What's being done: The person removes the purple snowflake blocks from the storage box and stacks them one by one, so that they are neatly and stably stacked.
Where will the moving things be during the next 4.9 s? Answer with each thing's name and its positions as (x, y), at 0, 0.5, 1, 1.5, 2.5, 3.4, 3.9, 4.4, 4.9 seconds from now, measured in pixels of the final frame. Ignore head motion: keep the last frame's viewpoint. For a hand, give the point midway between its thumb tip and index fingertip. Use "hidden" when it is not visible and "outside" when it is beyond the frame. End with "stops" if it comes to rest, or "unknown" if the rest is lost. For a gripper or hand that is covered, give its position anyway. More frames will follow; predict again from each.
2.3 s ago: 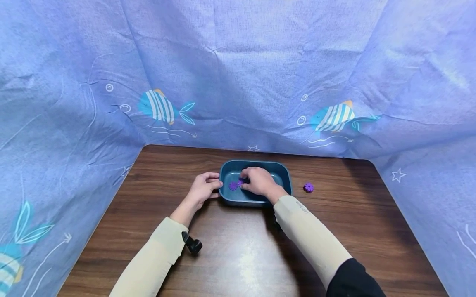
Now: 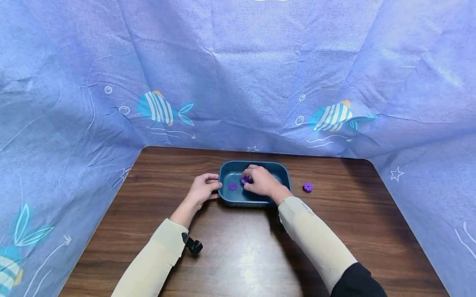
purple snowflake block: (245, 180) (256, 175) (266, 172) (285, 173) (307, 184) stops
right hand: (243, 182) (255, 176) (265, 173) (285, 175) (309, 184) (310, 187) (309, 185) (291, 176) (265, 174)

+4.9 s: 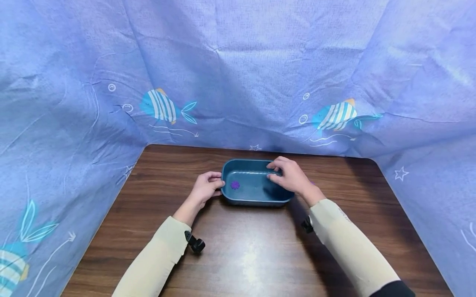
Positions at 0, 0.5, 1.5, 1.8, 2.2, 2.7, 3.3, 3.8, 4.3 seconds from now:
purple snowflake block: (235, 185) (235, 185) (235, 185) (235, 185) (236, 184) (238, 184) (247, 179) (258, 174) (273, 170)
right hand: (268, 172) (244, 182) (234, 187) (234, 187) (235, 187) (236, 186) (245, 181) (257, 176) (272, 172)

